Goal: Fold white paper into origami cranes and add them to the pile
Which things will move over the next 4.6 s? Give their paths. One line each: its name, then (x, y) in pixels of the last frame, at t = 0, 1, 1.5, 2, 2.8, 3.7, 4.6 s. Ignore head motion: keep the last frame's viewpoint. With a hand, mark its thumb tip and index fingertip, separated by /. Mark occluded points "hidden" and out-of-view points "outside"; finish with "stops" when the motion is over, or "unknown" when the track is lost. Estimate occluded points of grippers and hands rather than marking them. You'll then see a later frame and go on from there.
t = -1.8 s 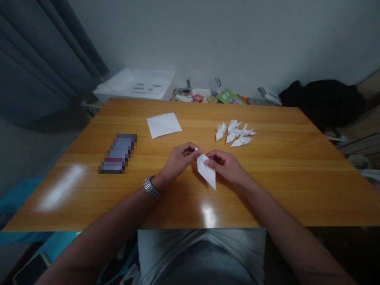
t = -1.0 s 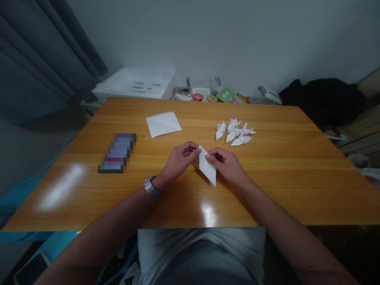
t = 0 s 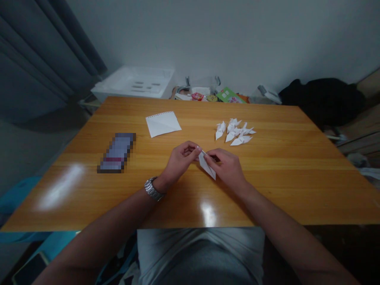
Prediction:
partly folded white origami paper: (207, 165) (206, 169) (207, 168) (207, 169) (201, 159) stops
left hand: (203, 149)/(199, 151) (201, 149)/(199, 153) (205, 152)/(202, 153) (203, 149)/(202, 155) (196, 145)/(193, 147) (199, 159)/(201, 158) (199, 174)/(203, 161)

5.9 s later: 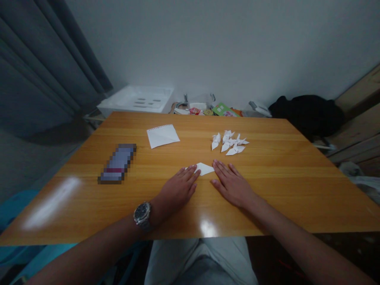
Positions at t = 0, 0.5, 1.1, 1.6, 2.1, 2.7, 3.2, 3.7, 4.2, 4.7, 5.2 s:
left hand: (196, 185)/(201, 172) (197, 186)/(201, 172) (199, 176)/(200, 168) (197, 172)/(199, 169) (199, 171)/(199, 170) (198, 169)/(198, 170) (198, 167)/(197, 168) (198, 167)/(198, 165) (197, 166)/(199, 164) (198, 169)/(199, 168) (196, 176)/(198, 168)

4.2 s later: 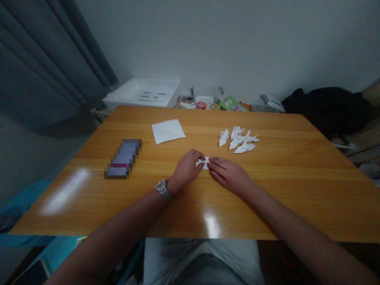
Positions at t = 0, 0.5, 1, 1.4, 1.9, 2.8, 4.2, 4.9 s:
left hand: (203, 163)/(204, 161) (204, 166)/(205, 165) (202, 173)/(204, 164) (198, 175)/(202, 167) (199, 174)/(200, 161) (196, 165)/(202, 155) (197, 166)/(202, 162) (204, 169)/(203, 167)

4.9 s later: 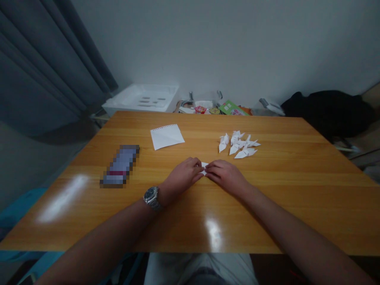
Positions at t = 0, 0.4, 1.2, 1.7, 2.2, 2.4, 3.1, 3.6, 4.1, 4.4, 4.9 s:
left hand: (203, 175)/(203, 172) (203, 174)/(203, 172) (202, 169)/(202, 169) (202, 167)/(203, 167) (201, 171)/(204, 168) (200, 173)/(203, 168) (196, 178)/(201, 167) (198, 179)/(199, 169) (200, 177)/(203, 166) (201, 174)/(203, 166) (201, 173)/(202, 170)
right hand: (206, 175)/(206, 175) (207, 173)/(206, 173) (208, 170)/(207, 172) (207, 171)/(204, 172) (209, 177)/(203, 167) (210, 177)/(204, 168) (214, 175)/(205, 167) (214, 175)/(206, 169) (213, 174)/(206, 168) (212, 175)/(206, 168) (211, 172)/(205, 169)

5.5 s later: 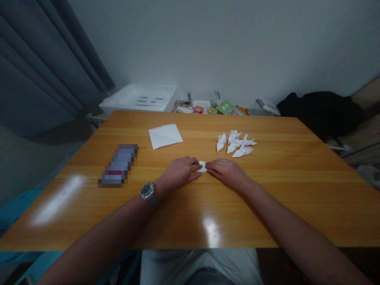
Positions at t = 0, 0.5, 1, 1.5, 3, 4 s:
left hand: (201, 175)/(201, 169) (202, 170)/(200, 168) (202, 167)/(202, 165) (201, 168)/(202, 166) (203, 172)/(202, 171) (203, 169)/(203, 169)

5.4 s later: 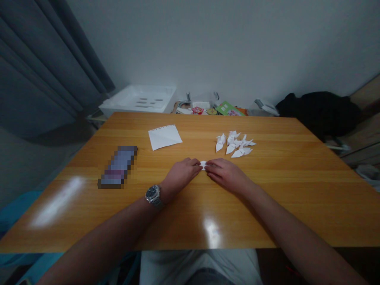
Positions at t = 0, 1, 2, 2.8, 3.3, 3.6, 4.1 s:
right hand: (209, 174)/(204, 171) (211, 176)/(204, 170) (217, 178)/(208, 169) (208, 183)/(201, 180) (212, 174)/(204, 169) (209, 176)/(204, 173) (207, 175)/(205, 175)

